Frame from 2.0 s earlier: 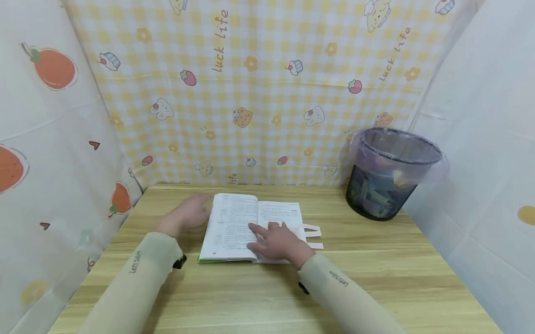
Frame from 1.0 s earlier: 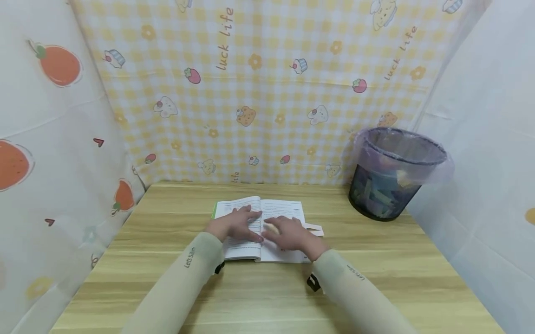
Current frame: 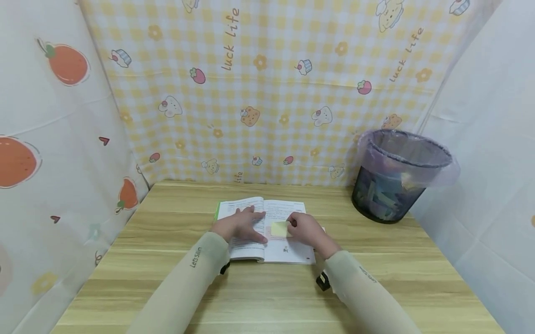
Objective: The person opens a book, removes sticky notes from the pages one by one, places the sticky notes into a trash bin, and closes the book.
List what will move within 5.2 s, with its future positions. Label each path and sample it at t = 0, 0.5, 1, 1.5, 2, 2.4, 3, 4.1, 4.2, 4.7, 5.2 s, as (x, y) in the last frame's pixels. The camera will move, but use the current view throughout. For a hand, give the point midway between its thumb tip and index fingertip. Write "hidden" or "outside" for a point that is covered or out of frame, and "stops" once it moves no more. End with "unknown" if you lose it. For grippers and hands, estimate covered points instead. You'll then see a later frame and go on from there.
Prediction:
yellow sticky note: (279, 229) (287, 213) (385, 144) (413, 153) hidden hidden hidden hidden hidden hidden hidden
pink sticky tab: (317, 228) (317, 228) (317, 228) (317, 228) (317, 228) (317, 228) (313, 227) (312, 224) (314, 221) (344, 171) (408, 137)
right hand: (286, 227) (295, 209) (397, 145) (431, 146) (385, 150) (334, 194) (313, 229) (315, 225) (318, 221) (349, 174) (415, 140)

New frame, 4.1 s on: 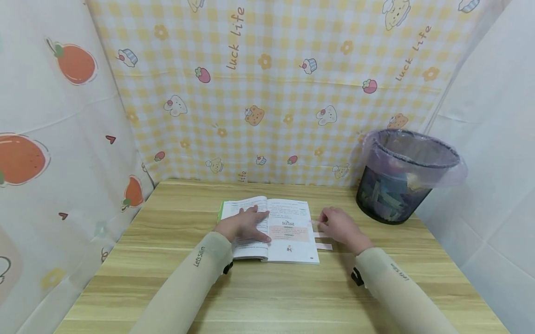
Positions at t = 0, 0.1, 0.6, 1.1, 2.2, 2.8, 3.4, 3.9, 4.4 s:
pink sticky tab: (316, 224) (318, 221) (348, 171) (414, 137) hidden hidden hidden hidden hidden
right hand: (319, 225) (321, 221) (354, 174) (421, 140) (337, 183) (306, 227) (303, 220) stops

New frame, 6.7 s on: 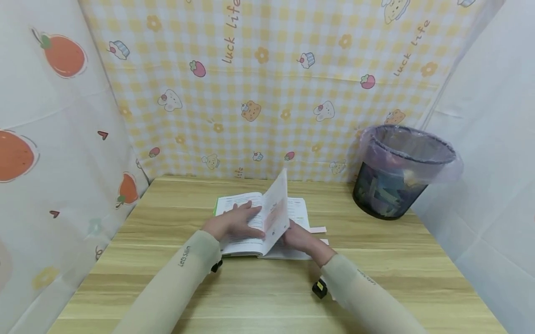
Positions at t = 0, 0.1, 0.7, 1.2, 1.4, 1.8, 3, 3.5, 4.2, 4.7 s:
left hand: (260, 222) (258, 221) (223, 224) (228, 203) (251, 216) (267, 225) unknown

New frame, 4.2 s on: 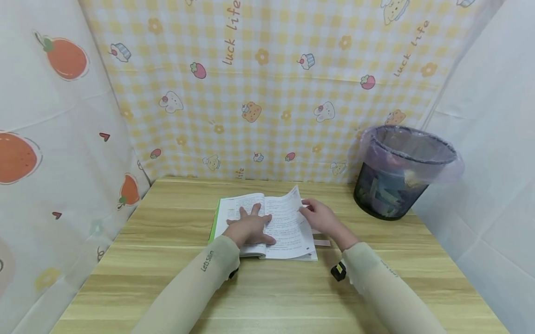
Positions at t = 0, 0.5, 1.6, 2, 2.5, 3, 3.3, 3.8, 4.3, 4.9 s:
right hand: (298, 206) (286, 217) (262, 223) (253, 229) (249, 231) (252, 231) (257, 235) (296, 226) (308, 225) (304, 219)

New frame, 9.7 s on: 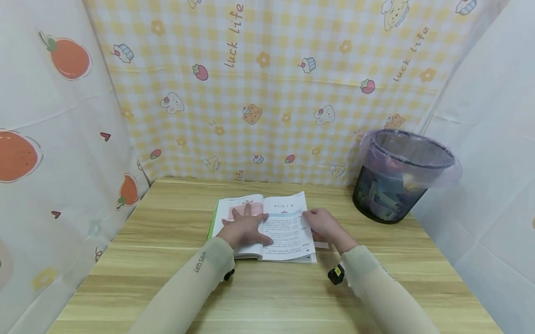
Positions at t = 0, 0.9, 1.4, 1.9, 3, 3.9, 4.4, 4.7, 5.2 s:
yellow sticky note: hidden hidden hidden hidden hidden (284, 234) (284, 236) (287, 228) (326, 186)
left hand: (267, 230) (256, 220) (229, 227) (212, 221) (268, 230) (268, 233) unknown

